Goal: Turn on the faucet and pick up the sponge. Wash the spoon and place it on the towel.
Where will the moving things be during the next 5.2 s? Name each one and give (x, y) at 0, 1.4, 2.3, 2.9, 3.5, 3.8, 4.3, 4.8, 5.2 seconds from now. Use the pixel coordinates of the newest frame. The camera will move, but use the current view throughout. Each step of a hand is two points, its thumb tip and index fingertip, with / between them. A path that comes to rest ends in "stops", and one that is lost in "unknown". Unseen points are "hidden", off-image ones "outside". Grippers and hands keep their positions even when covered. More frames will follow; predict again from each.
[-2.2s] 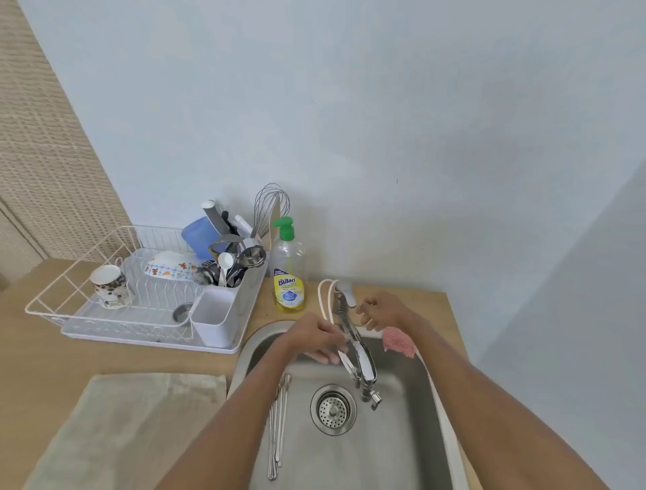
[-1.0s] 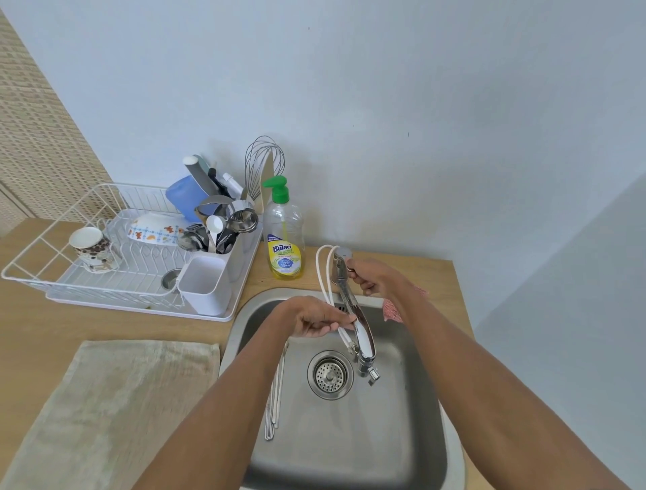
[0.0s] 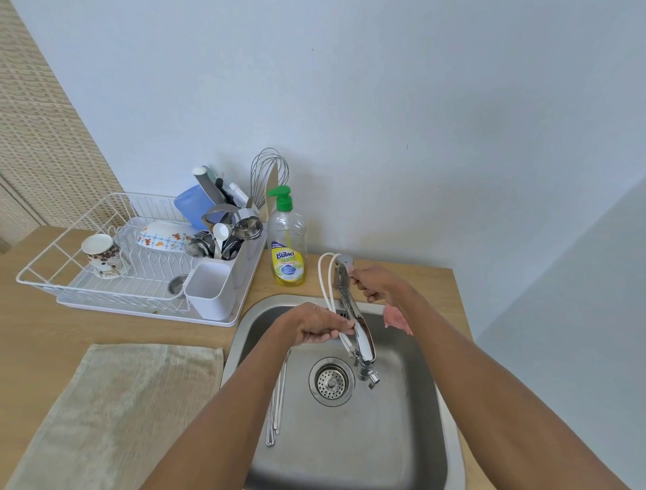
pink sponge: (396, 318) (394, 305) (394, 305) (386, 332) (348, 397) (351, 410) (345, 400) (348, 409) (348, 394)
long metal spoon: hidden hidden hidden hidden (301, 399) (326, 418) (324, 423) (322, 407) (326, 407)
left hand: (354, 326)/(351, 330) (271, 381)/(265, 376) (265, 385)/(258, 385) (268, 394)/(272, 398) (290, 411)/(303, 422) (313, 429)/(320, 450) (321, 419)/(318, 450) (322, 400)/(296, 416) (327, 401)/(312, 428)
right hand: (351, 267)/(355, 283) (392, 321)/(396, 306) (393, 318)/(397, 308) (391, 327)/(383, 332) (367, 383)/(352, 381) (371, 402)/(348, 394) (346, 404)/(339, 391) (343, 409)/(342, 410) (353, 388)/(342, 379)

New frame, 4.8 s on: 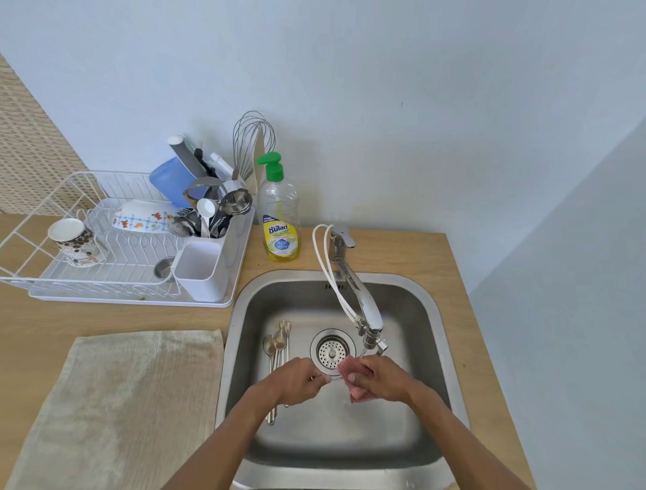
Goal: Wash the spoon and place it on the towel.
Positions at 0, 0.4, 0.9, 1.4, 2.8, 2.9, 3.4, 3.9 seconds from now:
pink sponge: (354, 377) (353, 363) (356, 366) (356, 372) (356, 366) (354, 366) (357, 368) (361, 370)
long metal spoon: (329, 378) (334, 377) (347, 388) (347, 388) (370, 384) (370, 385) (363, 372) (361, 367)
left hand: (328, 371)/(304, 388) (334, 371)/(321, 399) (339, 391)/(344, 416) (340, 386)/(343, 413) (331, 343)/(333, 347) (347, 340)/(350, 344) (348, 340)/(343, 342) (356, 342)/(355, 346)
right hand: (350, 378)/(349, 379) (357, 357)/(346, 349) (360, 351)/(343, 360) (356, 363)/(349, 367) (361, 361)/(351, 367) (362, 360)/(351, 367) (362, 363)/(359, 377) (366, 363)/(360, 378)

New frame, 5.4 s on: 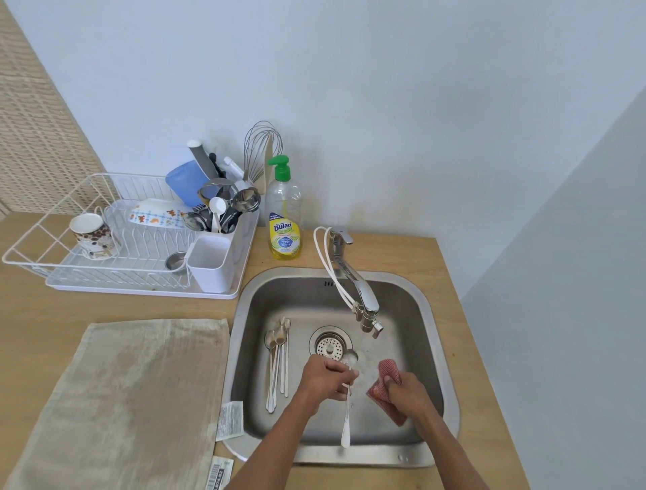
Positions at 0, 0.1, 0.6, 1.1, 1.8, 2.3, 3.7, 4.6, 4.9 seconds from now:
pink sponge: (387, 390) (385, 391) (375, 385) (355, 360) (355, 360) (352, 361) (361, 362) (356, 350) (355, 358)
long metal spoon: (348, 398) (350, 397) (326, 389) (250, 364) (214, 377) (188, 386) stops
left hand: (358, 375)/(353, 378) (360, 375)/(355, 377) (329, 363)/(332, 370) (257, 338)/(260, 345) (216, 330)/(212, 337) (268, 355)/(266, 347) (333, 365)/(332, 381) (332, 364)/(331, 385) (332, 366)/(325, 387)
right hand: (388, 379)/(384, 392) (387, 379)/(383, 391) (365, 372)/(368, 384) (354, 352)/(350, 351) (351, 348)/(349, 344) (351, 352)/(349, 346) (372, 348)/(370, 341) (356, 351)/(346, 345) (353, 360)/(349, 362)

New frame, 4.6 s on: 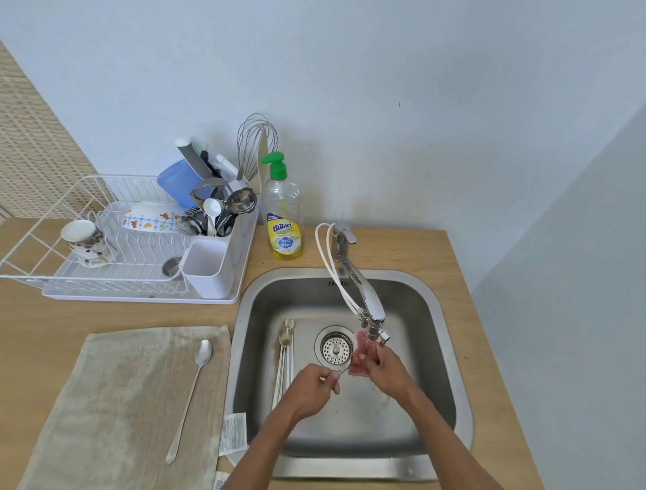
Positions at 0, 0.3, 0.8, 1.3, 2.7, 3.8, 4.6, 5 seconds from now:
pink sponge: (362, 355) (361, 364) (363, 367) (357, 355) (358, 352) (362, 353) (372, 361) (370, 376)
long metal spoon: (336, 377) (334, 376) (338, 381) (346, 377) (359, 387) (367, 370) (343, 339) (283, 349)
left hand: (338, 371)/(337, 394) (337, 373)/(330, 395) (339, 374)/(333, 400) (345, 369)/(345, 396) (362, 403)/(373, 427) (350, 332)/(350, 336) (301, 305)/(301, 307) (257, 304)/(257, 308)
right hand: (363, 356)/(352, 349) (359, 366)/(355, 369) (358, 369)/(353, 369) (360, 343)/(349, 346) (357, 346)/(346, 355) (363, 349)/(353, 364) (371, 358)/(375, 380) (360, 350)/(361, 378)

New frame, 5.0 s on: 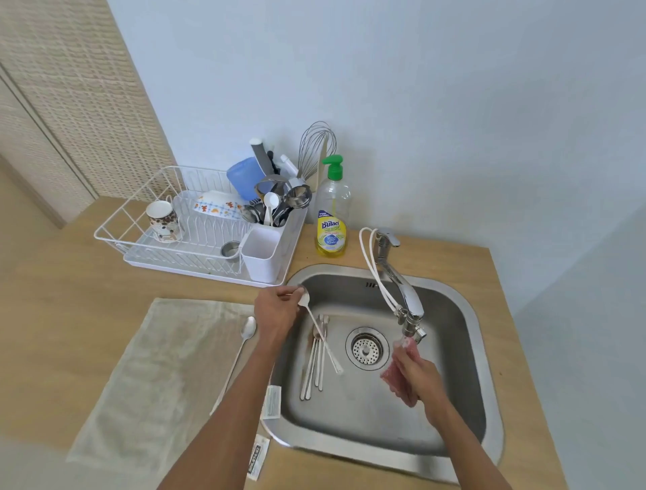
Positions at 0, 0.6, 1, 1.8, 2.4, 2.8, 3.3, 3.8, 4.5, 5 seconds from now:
pink sponge: (401, 373) (394, 369) (393, 367) (393, 366) (393, 369) (390, 363) (390, 363) (398, 363) (386, 358) (389, 351)
long metal spoon: (321, 333) (231, 374) stops
long metal spoon: hidden hidden hidden hidden (333, 363) (336, 365) (351, 371) (369, 380) (359, 366) (359, 358)
left hand: (301, 289)/(301, 293) (248, 329)/(238, 328) (311, 327)/(308, 331) (317, 351)/(315, 354) (330, 355)/(331, 361) (337, 355)/(340, 359) (355, 366)/(359, 380) (369, 385)/(372, 406) (362, 364)/(359, 380) (365, 354)/(361, 376)
right hand: (393, 346)/(391, 374) (396, 354)/(388, 362) (385, 342)/(385, 355) (390, 344)/(391, 353) (390, 346)/(389, 351) (393, 344)/(388, 351) (411, 348)/(387, 347) (412, 347)/(387, 344) (387, 356)/(375, 353) (389, 349)/(382, 348)

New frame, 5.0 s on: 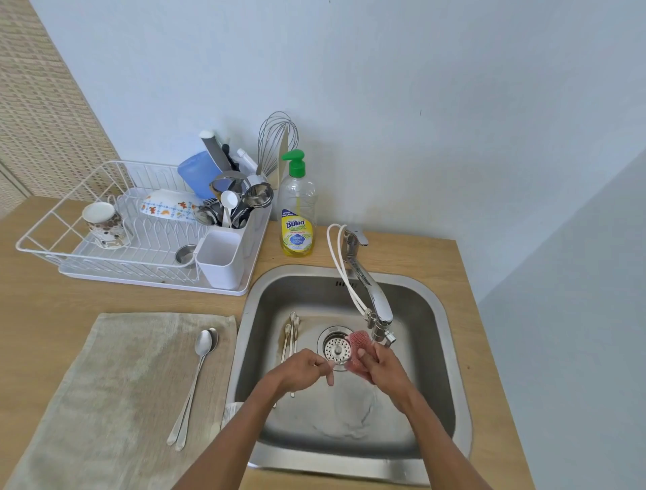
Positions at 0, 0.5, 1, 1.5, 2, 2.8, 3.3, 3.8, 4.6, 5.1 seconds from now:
pink sponge: (360, 355) (365, 355) (364, 355) (363, 346) (361, 342) (366, 350) (370, 354) (386, 378) (405, 391) (400, 398)
long metal spoon: (330, 366) (338, 364) (358, 386) (368, 390) (368, 387) (371, 370) (364, 351) (369, 356) (364, 379) (353, 404)
left hand: (336, 361)/(332, 385) (341, 355)/(335, 383) (350, 400)/(355, 425) (359, 428)/(376, 445) (373, 435)/(376, 442) (355, 334)/(357, 345) (348, 329)/(349, 333) (365, 338)/(363, 339) (365, 360)/(371, 369) (364, 385)/(362, 396)
right hand: (361, 352)/(353, 352) (366, 351)/(355, 352) (373, 345)/(357, 350) (364, 344)/(357, 348) (362, 337)/(351, 352) (370, 350)/(362, 372) (374, 351)/(366, 368) (386, 372)/(384, 392) (410, 386)/(397, 398) (406, 393)/(395, 408)

